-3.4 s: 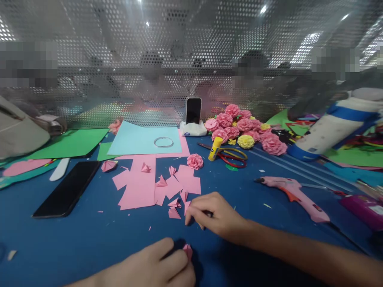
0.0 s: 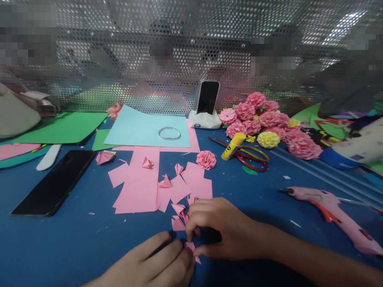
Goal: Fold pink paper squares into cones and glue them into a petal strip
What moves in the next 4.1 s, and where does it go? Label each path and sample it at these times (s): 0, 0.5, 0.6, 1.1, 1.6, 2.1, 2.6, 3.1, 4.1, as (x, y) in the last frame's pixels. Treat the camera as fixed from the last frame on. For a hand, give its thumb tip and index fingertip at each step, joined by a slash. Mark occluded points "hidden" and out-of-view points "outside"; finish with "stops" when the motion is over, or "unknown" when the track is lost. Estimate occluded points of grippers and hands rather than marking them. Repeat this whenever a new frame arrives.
left hand: (182, 267)/(195, 261) (183, 270)/(196, 259) (183, 273)/(196, 261) (181, 270)/(195, 261) (181, 272)/(196, 261) (181, 267)/(194, 260) (182, 272)/(194, 260) (181, 273)/(195, 261) (182, 276)/(196, 262)
right hand: (190, 258)/(190, 241) (192, 250)/(194, 245) (192, 249)/(193, 244) (195, 249)/(200, 246) (205, 262)/(210, 261) (192, 243)/(198, 248) (193, 244)/(199, 250) (207, 258)/(210, 265) (194, 250)/(196, 247)

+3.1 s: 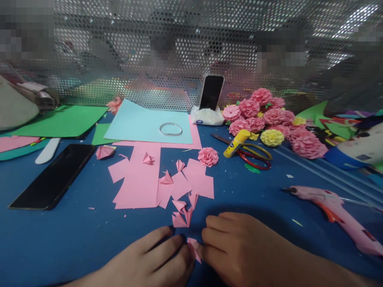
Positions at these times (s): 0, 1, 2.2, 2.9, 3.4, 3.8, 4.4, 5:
left hand: (182, 270)/(196, 258) (183, 273)/(197, 259) (184, 259)/(194, 252) unknown
right hand: (208, 255)/(211, 262) (195, 247)/(197, 244) (194, 245)/(204, 246) (200, 241)/(203, 251) (204, 239)/(205, 249) (202, 243)/(205, 251) (208, 250)/(196, 245) (194, 244)/(189, 239)

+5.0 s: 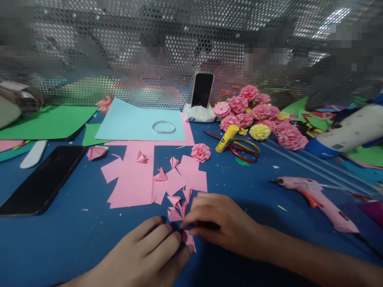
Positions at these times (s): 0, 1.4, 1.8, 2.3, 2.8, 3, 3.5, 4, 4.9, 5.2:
folded pink paper piece: (189, 240) (190, 242) (192, 245) (187, 237) (188, 237) (189, 237) (190, 238) (191, 239) (186, 232) (188, 238)
left hand: (182, 251)/(190, 246) (184, 249)/(190, 245) (179, 246)/(190, 243) (175, 248)/(186, 249) (181, 249)/(195, 246) (181, 250)/(195, 247) (181, 251)/(195, 246) (181, 252)/(194, 246) (171, 252)/(181, 243) (174, 267)/(186, 253)
right hand: (189, 234)/(184, 230) (188, 237)/(184, 235) (188, 237)/(188, 246) (207, 251)/(194, 253) (201, 223)/(183, 226) (195, 234)/(190, 229) (192, 238)/(194, 235) (191, 244)/(194, 234) (190, 227)/(189, 226) (190, 242)/(190, 235)

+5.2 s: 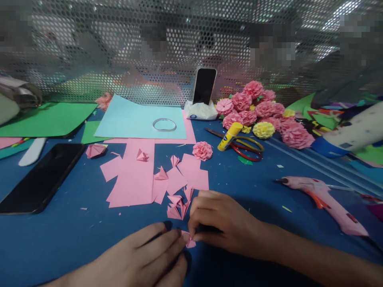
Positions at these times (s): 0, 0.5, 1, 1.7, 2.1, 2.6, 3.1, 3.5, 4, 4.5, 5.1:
yellow glue stick: (230, 136) (230, 136) (230, 136) (230, 136) (230, 136) (230, 136) (230, 136) (230, 136) (235, 150) (236, 153) (235, 176)
left hand: (174, 271)/(186, 255) (172, 271)/(184, 260) (171, 268)/(185, 261) (178, 276)/(187, 264) (178, 265)/(189, 258) (174, 264)/(191, 252) (173, 275)/(185, 260) (173, 275)/(186, 257) (172, 277)/(188, 259) (172, 271)/(188, 258) (172, 269)/(194, 261)
right hand: (191, 244)/(191, 236) (189, 233)/(190, 234) (192, 233)/(190, 235) (193, 232)/(195, 229) (199, 228)/(198, 228) (200, 224)/(195, 226) (249, 146)/(252, 136) (232, 127)/(228, 128) (221, 152)/(225, 147) (230, 152)/(229, 144) (216, 180)/(216, 177)

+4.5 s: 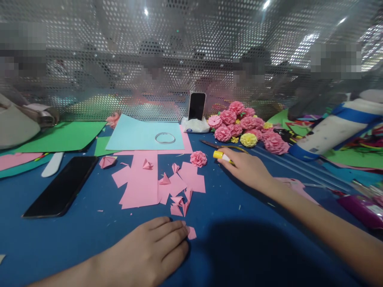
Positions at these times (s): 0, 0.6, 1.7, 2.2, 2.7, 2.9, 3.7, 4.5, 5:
folded pink paper piece: (191, 233) (192, 233) (190, 231) (190, 231) (190, 231) (190, 231) (190, 231) (196, 229) (196, 222)
yellow glue stick: (226, 159) (223, 176) (183, 209) (178, 194) (177, 201) (178, 204) (228, 197) (214, 214) (209, 212)
yellow glue stick cap: (218, 155) hidden (229, 172) stops
left hand: (178, 253)/(190, 245) (178, 248)/(196, 243) (172, 212)/(163, 204) (163, 196)/(157, 194) (164, 206)/(156, 199) (163, 209)/(159, 199) (174, 233)/(188, 231) (182, 244)/(192, 243) (178, 221)/(181, 219)
right hand: (221, 159)/(219, 152) (208, 178)/(209, 177) (175, 227)/(195, 222) (182, 205)/(191, 203) (187, 201)/(188, 219) (193, 199)/(211, 222) (218, 197)/(213, 196) (206, 219)/(202, 215) (209, 210)/(201, 209)

